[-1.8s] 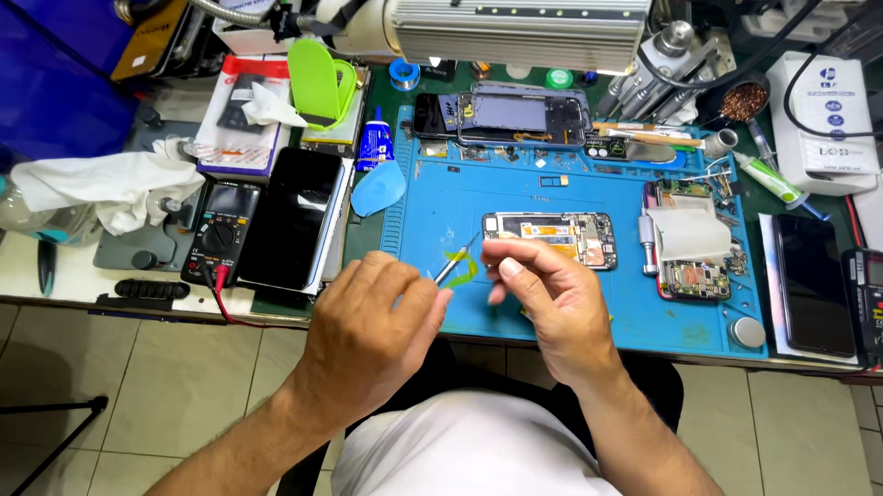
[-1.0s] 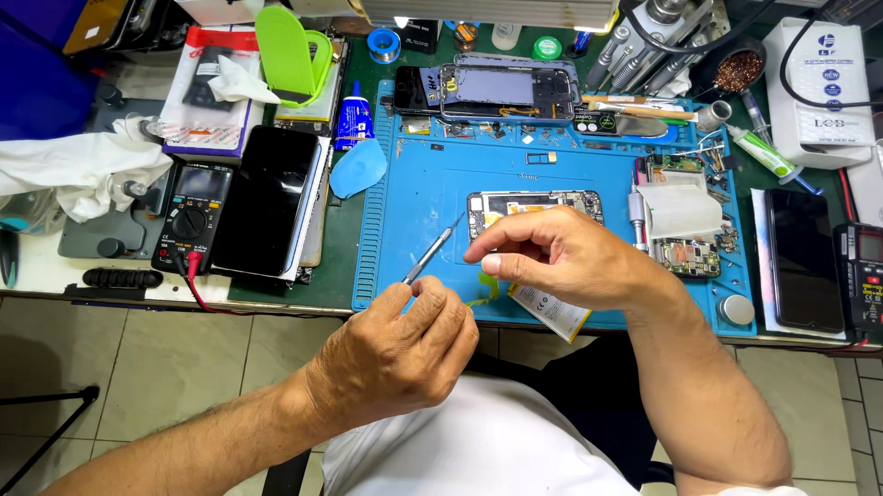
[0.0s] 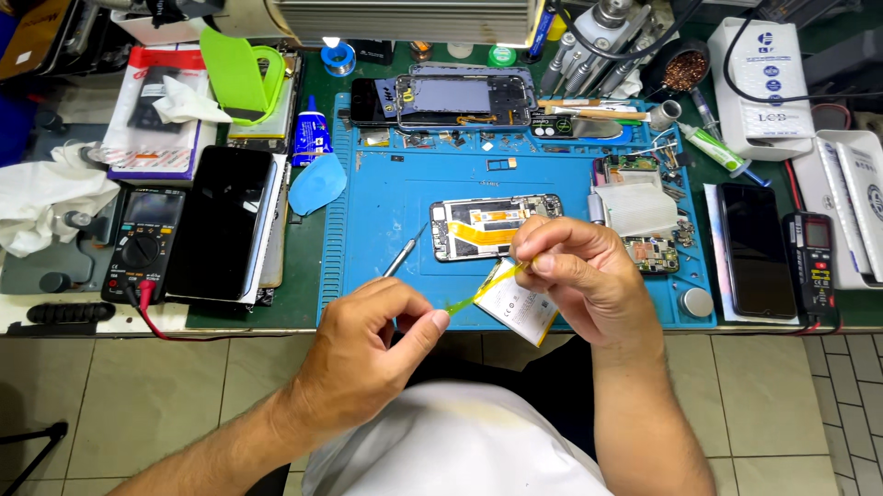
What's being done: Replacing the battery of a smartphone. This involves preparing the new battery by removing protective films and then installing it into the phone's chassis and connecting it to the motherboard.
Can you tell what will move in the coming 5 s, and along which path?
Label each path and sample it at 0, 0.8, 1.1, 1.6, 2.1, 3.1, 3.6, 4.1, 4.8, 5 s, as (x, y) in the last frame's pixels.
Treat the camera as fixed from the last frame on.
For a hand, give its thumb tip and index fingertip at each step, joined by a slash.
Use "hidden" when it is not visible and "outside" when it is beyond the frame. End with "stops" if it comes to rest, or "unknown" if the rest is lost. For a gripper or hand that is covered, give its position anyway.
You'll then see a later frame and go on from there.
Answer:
yellow translucent tape strip: (484, 288) (508, 310) (506, 313) (516, 324) (534, 325) (556, 291) (531, 303) (521, 288) (497, 293) (495, 294)
left hand: (443, 315)/(428, 336) (468, 344)/(462, 370) (471, 353)/(465, 377) (481, 363)/(473, 390) (515, 364)/(507, 391) (512, 353)/(515, 310) (497, 327)/(489, 313) (478, 320)/(477, 328) (444, 307)/(444, 297) (442, 309)/(449, 301)
right hand: (538, 264)/(525, 258) (582, 293)/(562, 288) (557, 299)/(549, 285) (556, 296)/(550, 280) (563, 285)/(555, 277) (582, 253)/(574, 251) (578, 250)/(570, 248) (577, 251)/(575, 242) (553, 287)/(549, 276) (554, 285)/(548, 272)

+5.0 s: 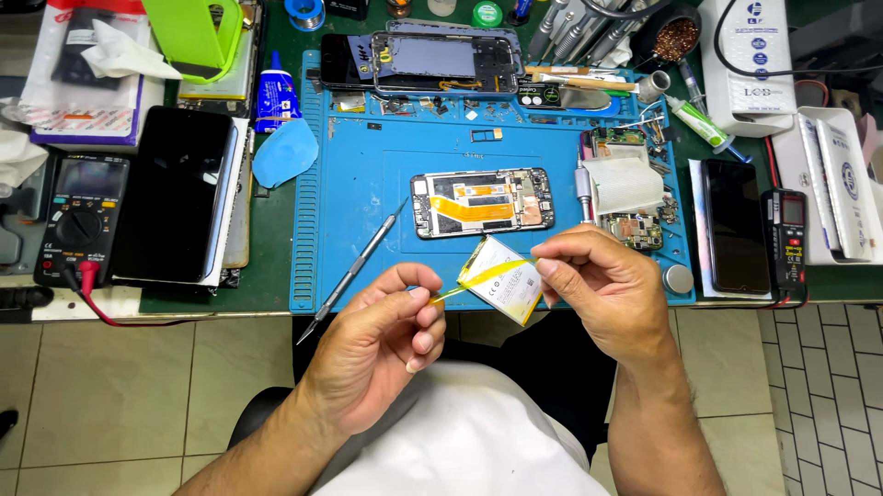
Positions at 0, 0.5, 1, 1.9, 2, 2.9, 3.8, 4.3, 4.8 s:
yellow translucent tape strip: (480, 278) (487, 267) (494, 272) (486, 292) (481, 293) (463, 290) (432, 299) stops
left hand: (425, 295)/(432, 286) (407, 271)/(429, 266) (442, 295)/(437, 272) (429, 298)/(427, 288) (419, 302)/(420, 292) (421, 335)/(427, 320) (393, 358)/(399, 348) stops
right hand: (541, 268)/(535, 254) (548, 264)/(544, 253) (560, 275)/(558, 264) (544, 291)/(537, 282) (537, 289)/(530, 279) (496, 250)/(484, 243) (466, 272)/(462, 227) (461, 271)/(453, 233) (464, 275)/(467, 210)

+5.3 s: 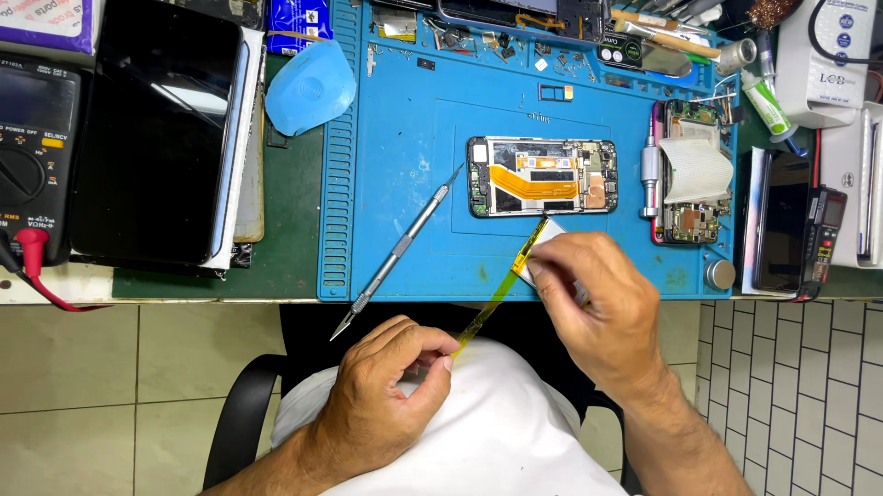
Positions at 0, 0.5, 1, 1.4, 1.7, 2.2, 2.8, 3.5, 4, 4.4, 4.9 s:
yellow translucent tape strip: (499, 292) (502, 293) (504, 295) (509, 295) (524, 314) (545, 317) (563, 283) (560, 281) (555, 280) stops
silver phone battery with yellow edges: (546, 252) (546, 252) (546, 252) (546, 264) (543, 269) (545, 260) (569, 279) (569, 286) stops
left hand: (443, 358)/(452, 351) (441, 358)/(453, 350) (445, 362)/(455, 354) (452, 373)/(462, 361) (464, 392)/(477, 373) (469, 382)/(477, 361) (513, 315)/(513, 278) (510, 311)/(510, 272) (503, 310)/(504, 271) (497, 308)/(497, 273) (496, 308)/(496, 273)
right hand: (534, 260)/(535, 255) (552, 280)/(535, 249) (531, 299)/(532, 250) (525, 321)/(552, 246) (550, 305)/(557, 257) (577, 279)/(577, 251) (611, 277)/(574, 255) (608, 275)/(566, 252) (605, 274)/(562, 259) (598, 274)/(558, 260) (597, 277)/(559, 262)

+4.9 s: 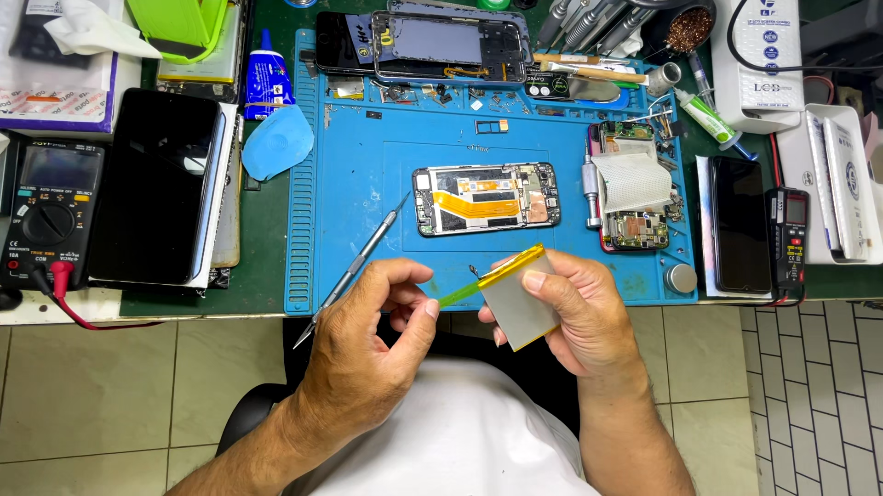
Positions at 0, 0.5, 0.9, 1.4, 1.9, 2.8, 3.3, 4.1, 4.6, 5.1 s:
yellow translucent tape strip: (481, 282) (484, 282) (481, 278) (489, 296) (520, 297) (513, 264) (503, 261) (492, 257) (497, 251) (501, 256)
silver phone battery with yellow edges: (521, 299) (521, 301) (520, 297) (520, 310) (540, 319) (526, 310) (502, 301) (496, 300) stops
left hand: (428, 307)/(427, 276) (429, 300)/(427, 270) (426, 298)/(425, 268) (445, 298)/(438, 264) (484, 300)/(494, 280) (488, 262)/(494, 243) (478, 261)/(481, 269) (469, 257)/(466, 268) (474, 253)/(467, 262) (476, 253)/(465, 263)
right hand: (525, 277)/(499, 269) (527, 279)/(495, 272) (523, 276)/(494, 270) (528, 281)/(501, 286) (535, 252)/(520, 301) (537, 289)/(485, 315) (516, 285)/(482, 299) (510, 274)/(468, 281) (509, 282)/(469, 284) (513, 281)/(476, 291)

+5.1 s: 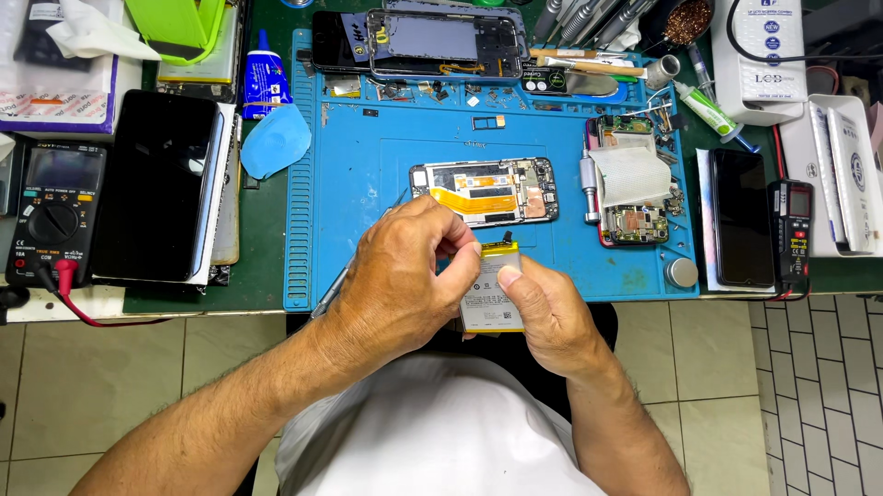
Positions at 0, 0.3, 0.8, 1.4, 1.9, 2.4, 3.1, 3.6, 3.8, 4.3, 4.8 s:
left hand: (470, 246)/(460, 256) (473, 246)/(464, 258) (477, 247)/(461, 260) (471, 248)/(459, 262) (466, 250)/(459, 270) (465, 246)/(451, 263) (455, 244)/(442, 267) (461, 245)/(451, 259) (461, 243)/(450, 263) (458, 245)/(442, 263) (458, 247)/(443, 268)
right hand: (508, 274)/(472, 285) (512, 277)/(474, 285) (513, 278)/(478, 283) (507, 263)/(474, 253) (494, 254)/(470, 263) (491, 254)/(466, 270) (489, 259)/(466, 272) (494, 255)/(470, 268) (491, 257)/(467, 270) (490, 256)/(464, 269) (484, 271)/(471, 277)

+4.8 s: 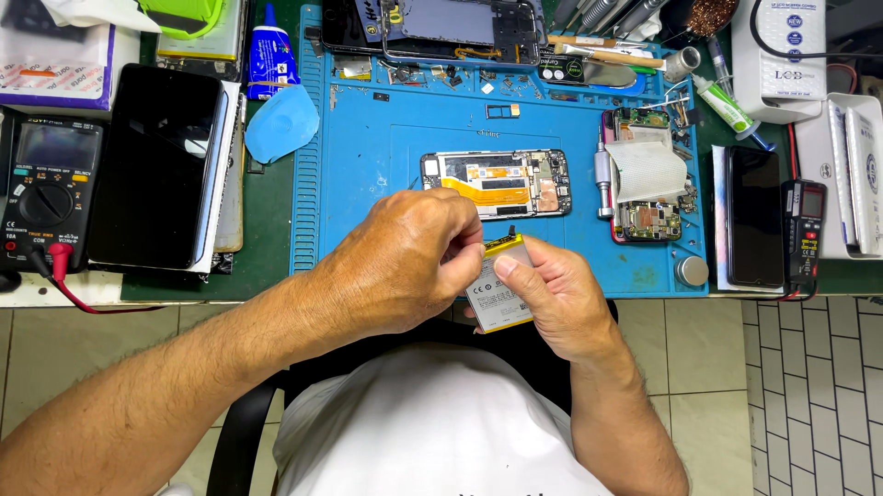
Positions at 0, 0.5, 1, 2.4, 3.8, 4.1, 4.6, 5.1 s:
yellow translucent tape strip: (501, 245) (497, 245) (494, 241) (511, 219) (499, 264) (498, 265) (497, 258) (498, 248)
silver phone battery with yellow edges: (499, 287) (495, 284) (494, 284) (498, 259) (480, 281) stops
left hand: (474, 242)/(459, 263) (474, 246)/(455, 263) (469, 239)/(453, 258) (478, 238)/(473, 220) (484, 248)/(495, 249) (483, 247)/(492, 250) (483, 244)/(492, 245) (483, 244)/(493, 240)
right hand: (499, 266)/(484, 272) (502, 262)/(480, 275) (504, 254)/(477, 263) (519, 232)/(492, 222) (507, 264)/(511, 264) (507, 257)/(509, 262) stops

